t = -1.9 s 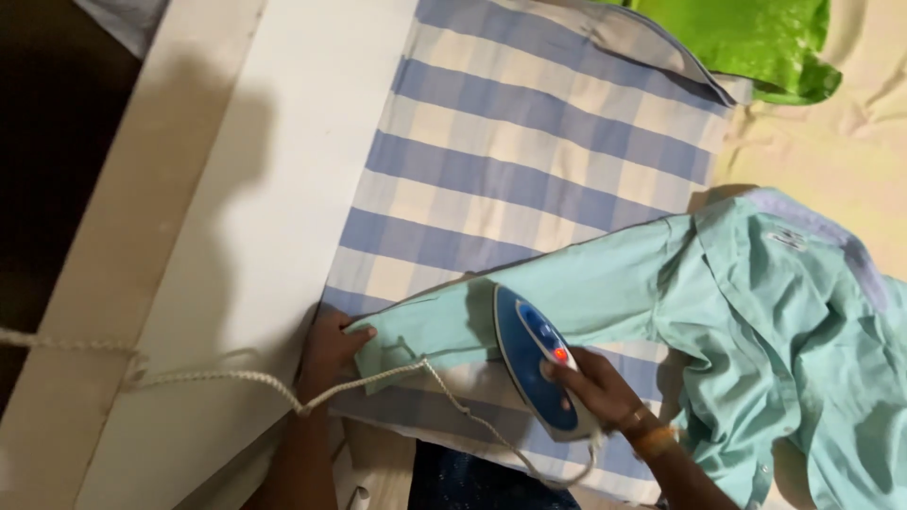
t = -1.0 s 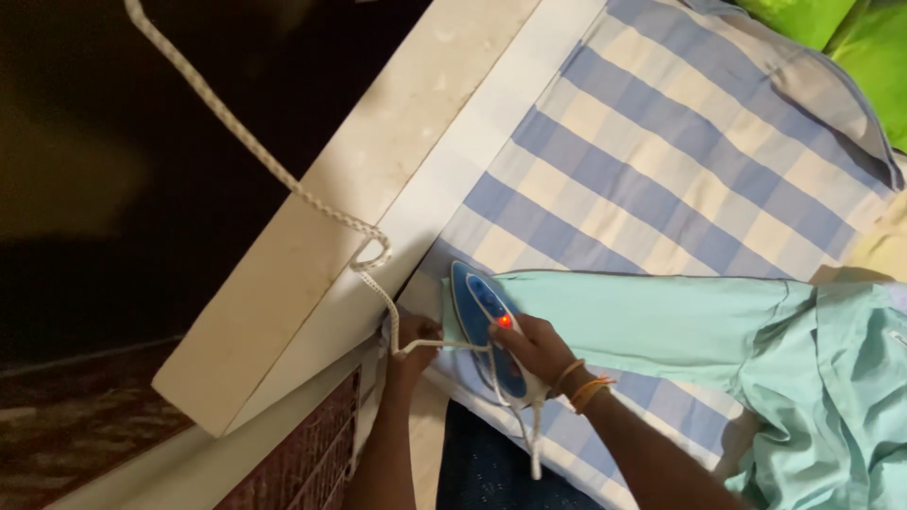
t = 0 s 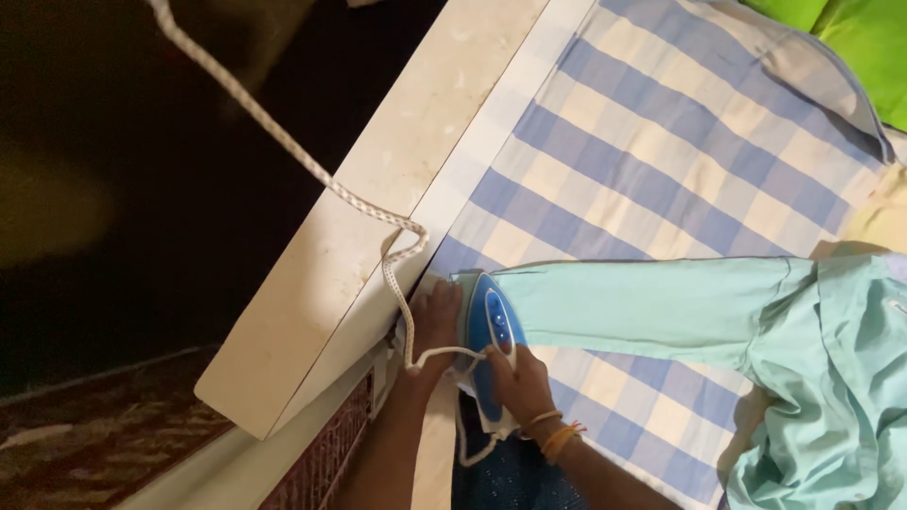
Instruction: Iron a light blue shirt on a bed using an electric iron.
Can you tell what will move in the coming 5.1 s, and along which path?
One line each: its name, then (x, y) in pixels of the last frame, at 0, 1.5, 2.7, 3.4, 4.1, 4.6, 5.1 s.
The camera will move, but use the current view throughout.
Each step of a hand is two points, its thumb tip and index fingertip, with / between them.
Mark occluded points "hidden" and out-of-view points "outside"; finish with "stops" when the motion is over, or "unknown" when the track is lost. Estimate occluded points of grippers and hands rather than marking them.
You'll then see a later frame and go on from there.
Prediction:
blue and white electric iron: (495, 347) (574, 369) (538, 357) (623, 362) (633, 358) (598, 364) (593, 365)
left hand: (454, 319)/(455, 287) (492, 330)/(504, 294) (506, 312)/(494, 267) (548, 338)/(512, 282) (521, 341)/(526, 284) (516, 335)/(529, 287) (503, 338)/(513, 287)
right hand: (488, 349)/(494, 358) (568, 371)/(565, 379) (534, 362)/(537, 367) (627, 354)/(618, 356) (641, 350)/(628, 360) (603, 363)/(602, 374) (597, 367)/(589, 374)

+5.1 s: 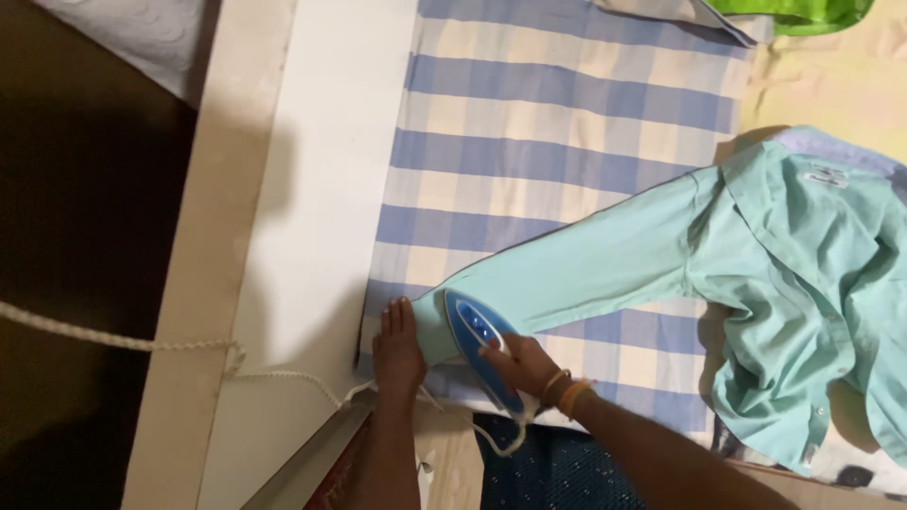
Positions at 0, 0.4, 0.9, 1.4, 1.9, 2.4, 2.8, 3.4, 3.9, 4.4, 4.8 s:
blue and white electric iron: (485, 347) (436, 355) (476, 345) (518, 324) (541, 318) (610, 285) (655, 257) (610, 248) (612, 234) (672, 272) (689, 246)
left hand: (411, 351)/(400, 301) (395, 379)/(370, 329) (441, 311)/(410, 286) (470, 338)/(424, 286) (466, 339)/(426, 282) (460, 332)/(428, 287) (470, 318)/(431, 280) (418, 297)/(408, 284) (542, 218)/(565, 193) (642, 188)/(690, 173) (635, 187)/(717, 160)
right hand: (483, 349)/(489, 355) (433, 367)/(449, 371) (468, 354)/(482, 354) (513, 322)/(528, 327) (534, 314)/(545, 319) (606, 274)/(608, 297) (661, 238)/(652, 266) (620, 228)/(603, 248) (625, 221)/(601, 245) (675, 257)/(653, 275) (684, 233)/(663, 254)

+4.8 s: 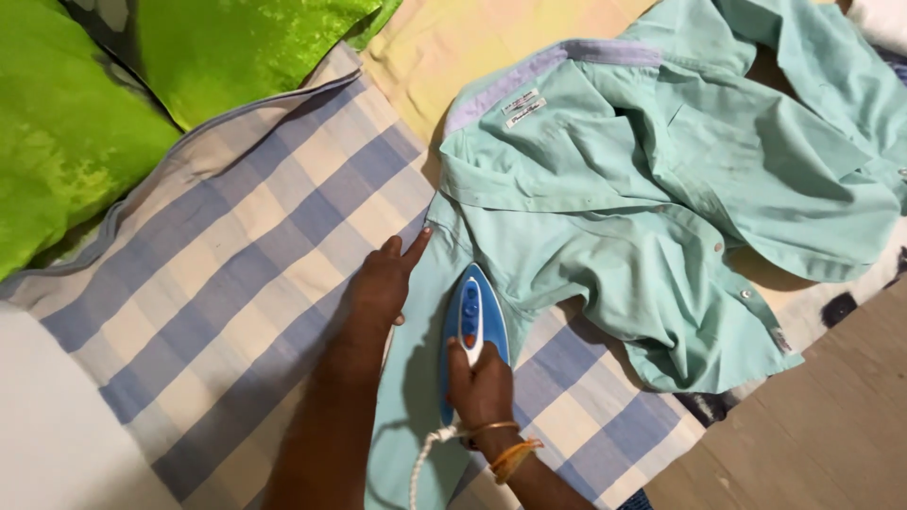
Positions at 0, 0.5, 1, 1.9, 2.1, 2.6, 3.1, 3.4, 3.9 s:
blue and white electric iron: (472, 340) (447, 308) (450, 357) (425, 322) (421, 341) (415, 336) (395, 437) (397, 428) (399, 480)
left hand: (391, 320)/(422, 230) (394, 319)/(419, 224) (410, 293)/(397, 286) (412, 284)/(407, 288) (400, 318)/(392, 320) (382, 427)/(360, 422) (373, 463)/(362, 453) (374, 482)/(358, 480) outside
right hand: (451, 344)/(463, 365) (422, 310)/(440, 334) (427, 360)/(442, 381) (405, 322)/(419, 346) (404, 339)/(416, 359) (397, 334)/(414, 356) (376, 439)/(399, 457) (381, 424)/(404, 440) (385, 487)/(416, 491)

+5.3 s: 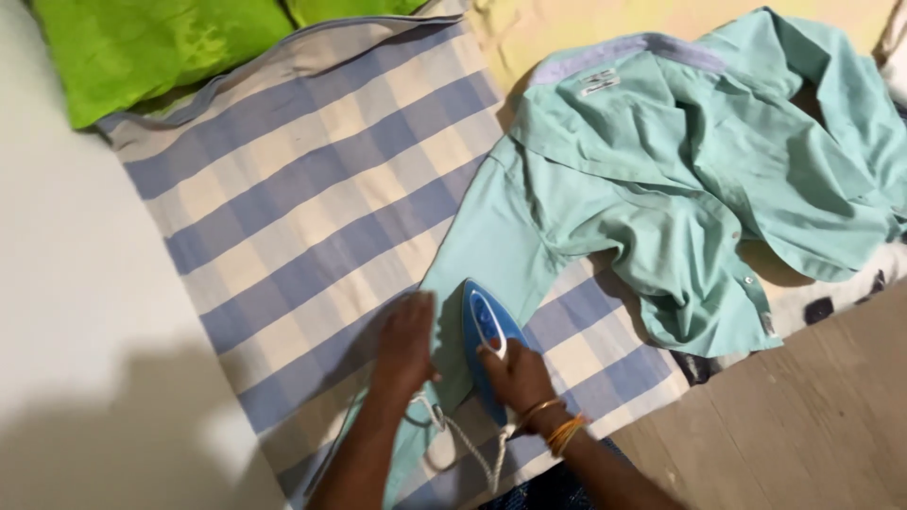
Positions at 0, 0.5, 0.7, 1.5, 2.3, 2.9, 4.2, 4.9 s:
blue and white electric iron: (493, 347) (544, 278) (549, 288) (475, 346) (389, 471) outside outside outside
left hand: (433, 383)/(424, 309) (461, 377)/(462, 283) (468, 377)/(465, 283) (465, 468)/(392, 409) outside outside outside outside
right hand: (487, 344)/(501, 356) (538, 276)/(550, 298) (540, 279)/(555, 300) (470, 343)/(492, 345) (380, 468)/(411, 462) outside outside outside

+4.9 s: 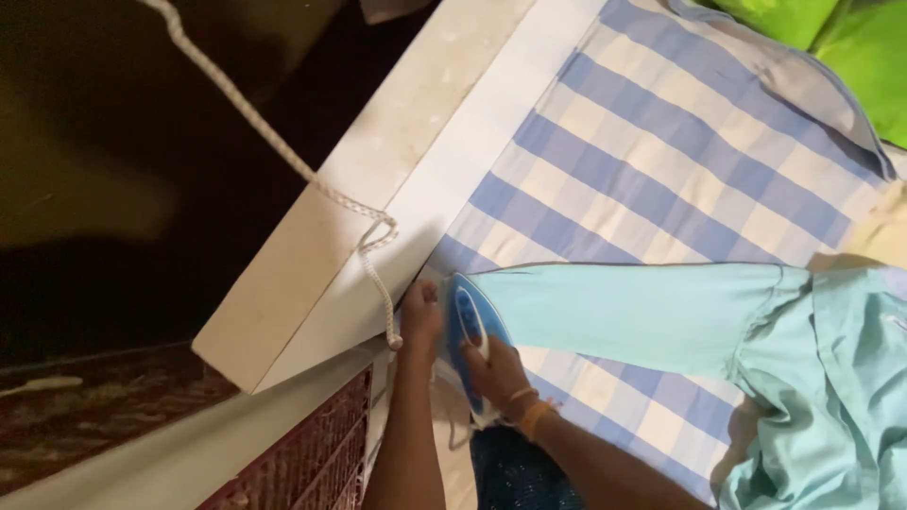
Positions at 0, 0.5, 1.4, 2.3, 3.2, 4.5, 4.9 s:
blue and white electric iron: (476, 340) (564, 353) (701, 349) (701, 382) (772, 362) (688, 391) (629, 367)
left hand: (432, 300)/(432, 286) (530, 308)/(505, 276) (576, 348)/(586, 301) (604, 377)/(598, 325) (617, 397)/(598, 362) (573, 349)/(558, 321) (510, 301)/(504, 295)
right hand: (465, 339)/(469, 344) (561, 354)/(567, 361) (718, 336)/(708, 359) (717, 374)/(707, 395) (801, 351)/(778, 370) (705, 380)/(695, 400) (641, 361)/(638, 379)

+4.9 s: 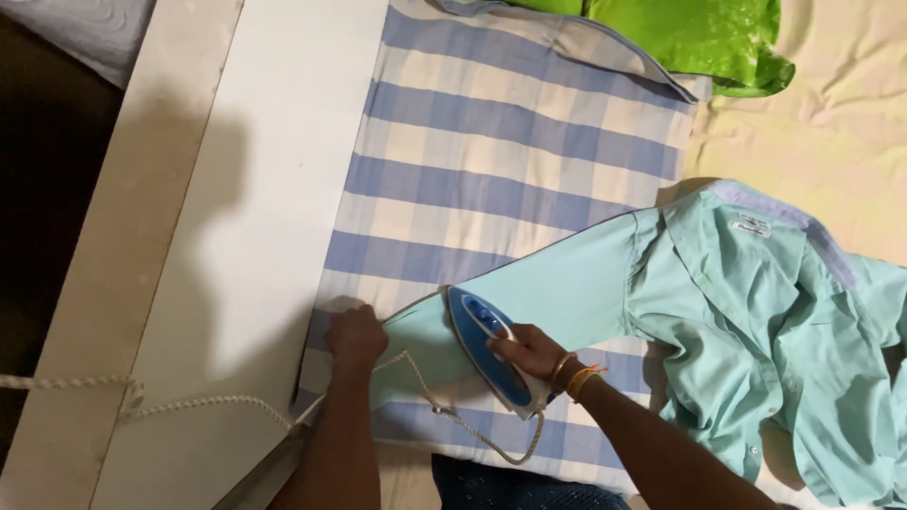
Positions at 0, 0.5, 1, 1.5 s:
blue and white electric iron: (495, 347) (433, 367) (443, 252) (439, 183)
left hand: (372, 327)/(366, 322) (348, 352)/(339, 347) (346, 298)/(325, 276) (387, 354)/(367, 328)
right hand: (492, 342)/(502, 356) (431, 373)/(440, 377) (458, 220)/(444, 241) (500, 219)/(504, 207)

